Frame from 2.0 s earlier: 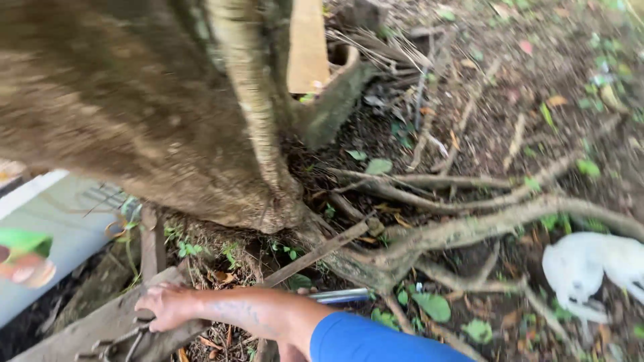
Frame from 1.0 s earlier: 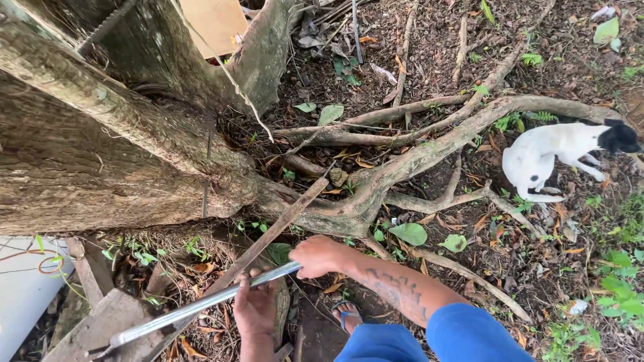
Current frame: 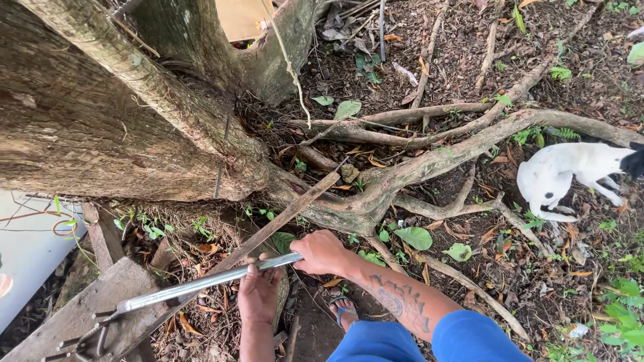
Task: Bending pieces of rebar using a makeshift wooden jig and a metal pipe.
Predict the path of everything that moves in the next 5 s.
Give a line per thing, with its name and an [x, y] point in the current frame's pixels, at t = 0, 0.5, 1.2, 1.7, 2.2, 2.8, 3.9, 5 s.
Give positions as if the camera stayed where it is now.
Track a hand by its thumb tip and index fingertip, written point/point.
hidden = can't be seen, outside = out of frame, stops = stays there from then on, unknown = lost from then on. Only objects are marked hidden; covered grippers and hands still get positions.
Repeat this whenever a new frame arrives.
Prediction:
silver metal pipe: [211, 282] [215, 277] [213, 279] [209, 279] [224, 271] [248, 257] [239, 244] [243, 236]
bent rebar piece: [94, 334] [94, 334] [94, 334] [94, 334] [94, 334] [76, 342] [77, 337] [88, 342]
left hand: [251, 264]/[255, 261] [254, 263]/[256, 258] [248, 268]/[250, 259] [250, 291]/[253, 284] outside [101, 337]/[96, 339] [103, 330]/[100, 332] [109, 327]/[106, 329]
right hand: [297, 266]/[300, 256] [299, 265]/[301, 255] [296, 273]/[297, 262] [294, 265]/[298, 255] [300, 260]/[304, 252] [312, 248]/[322, 238] [301, 227]/[308, 220] [300, 218]/[306, 212]

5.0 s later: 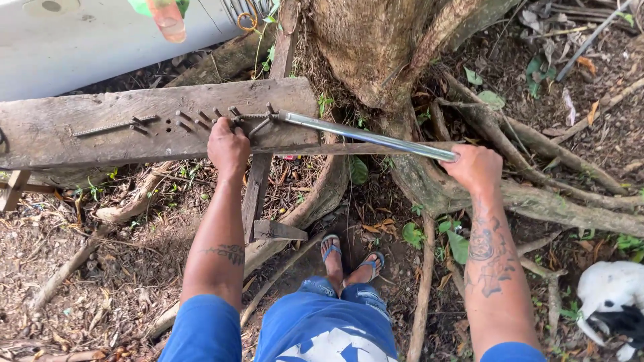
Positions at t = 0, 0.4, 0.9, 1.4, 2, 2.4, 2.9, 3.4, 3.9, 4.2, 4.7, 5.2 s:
silver metal pipe: [374, 139] [371, 137] [370, 145] [368, 148] [360, 138] [359, 138] [359, 138] [356, 143] [352, 147] stops
left hand: [238, 127]/[233, 128] [236, 125]/[232, 121] [236, 123]/[232, 121] [341, 147]/[343, 142] [442, 178]/[438, 176] [436, 197]/[431, 191] [421, 218]/[416, 211] [410, 219]/[409, 211] [390, 229]/[398, 216] [397, 223]/[400, 214] [391, 226]/[398, 217] [389, 229]/[395, 222]
right hand: [441, 157]/[447, 157] [442, 161]/[453, 167] [440, 174]/[446, 177] [442, 178]/[447, 183] [450, 178]/[457, 180] [443, 193]/[452, 197] [427, 213]/[433, 215] [417, 218]/[420, 218] [412, 226]/[412, 224] [413, 226]/[414, 226] [406, 225]/[409, 224] [412, 229]/[416, 225]

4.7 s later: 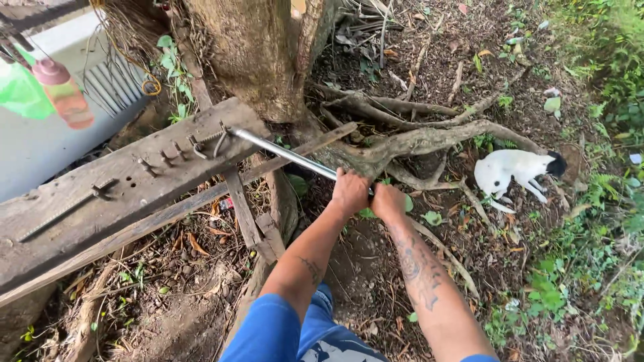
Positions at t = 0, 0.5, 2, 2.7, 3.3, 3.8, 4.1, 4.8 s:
silver metal pipe: [298, 159] [298, 164] [302, 170] [297, 181] [294, 179] [299, 182] [293, 183] [280, 187]
left hand: [365, 198]/[366, 189] [365, 201]/[365, 193] [363, 216]/[368, 203] [343, 236]/[359, 224] [338, 240]/[349, 229] [329, 237]/[340, 231] [324, 240]/[334, 236] [300, 260]/[311, 256]
right hand: [373, 196]/[374, 194] [377, 201]/[377, 197] [377, 217]/[378, 212] [351, 245]/[361, 242] [349, 249]/[356, 247] [354, 256]/[357, 250] [348, 256]/[351, 253] [313, 271]/[319, 268]

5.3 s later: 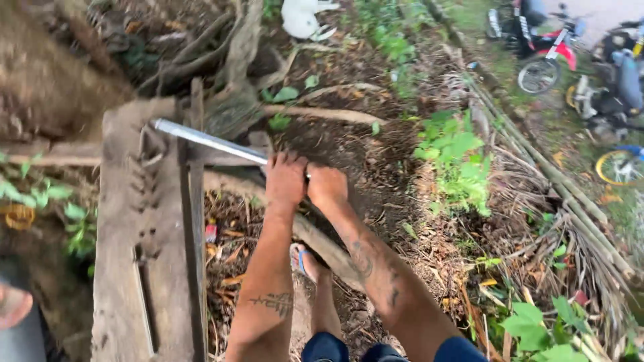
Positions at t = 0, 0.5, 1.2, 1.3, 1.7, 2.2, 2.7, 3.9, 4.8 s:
silver metal pipe: [229, 148] [224, 162] [235, 162] [241, 164] [246, 170] [224, 165] [227, 159] [217, 178] [241, 197]
left hand: [302, 175]/[304, 167] [297, 174]/[296, 170] [293, 178]/[295, 164] [296, 177]/[299, 165] [299, 170]/[302, 164] [292, 172]/[287, 172] [298, 172]/[290, 168] [331, 206]/[318, 203] [341, 255]/[345, 250]
right hand: [311, 179]/[312, 177] [302, 190]/[305, 183] [306, 185]/[308, 178] [313, 181]/[315, 175] [321, 181]/[323, 175] [307, 181]/[307, 176] [305, 183]/[307, 179] [284, 212]/[275, 208] [299, 248]/[296, 240]

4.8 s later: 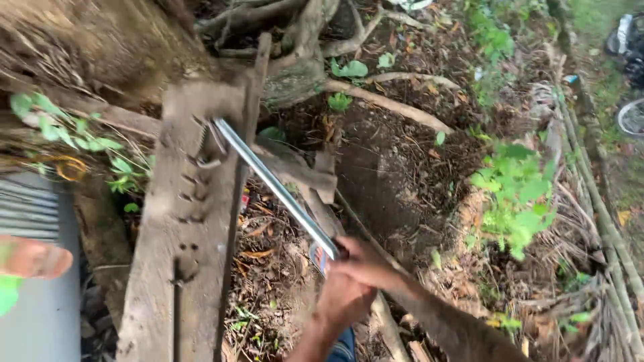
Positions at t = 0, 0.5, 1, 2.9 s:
silver metal pipe: [280, 191] [295, 220] [310, 247] [294, 272]

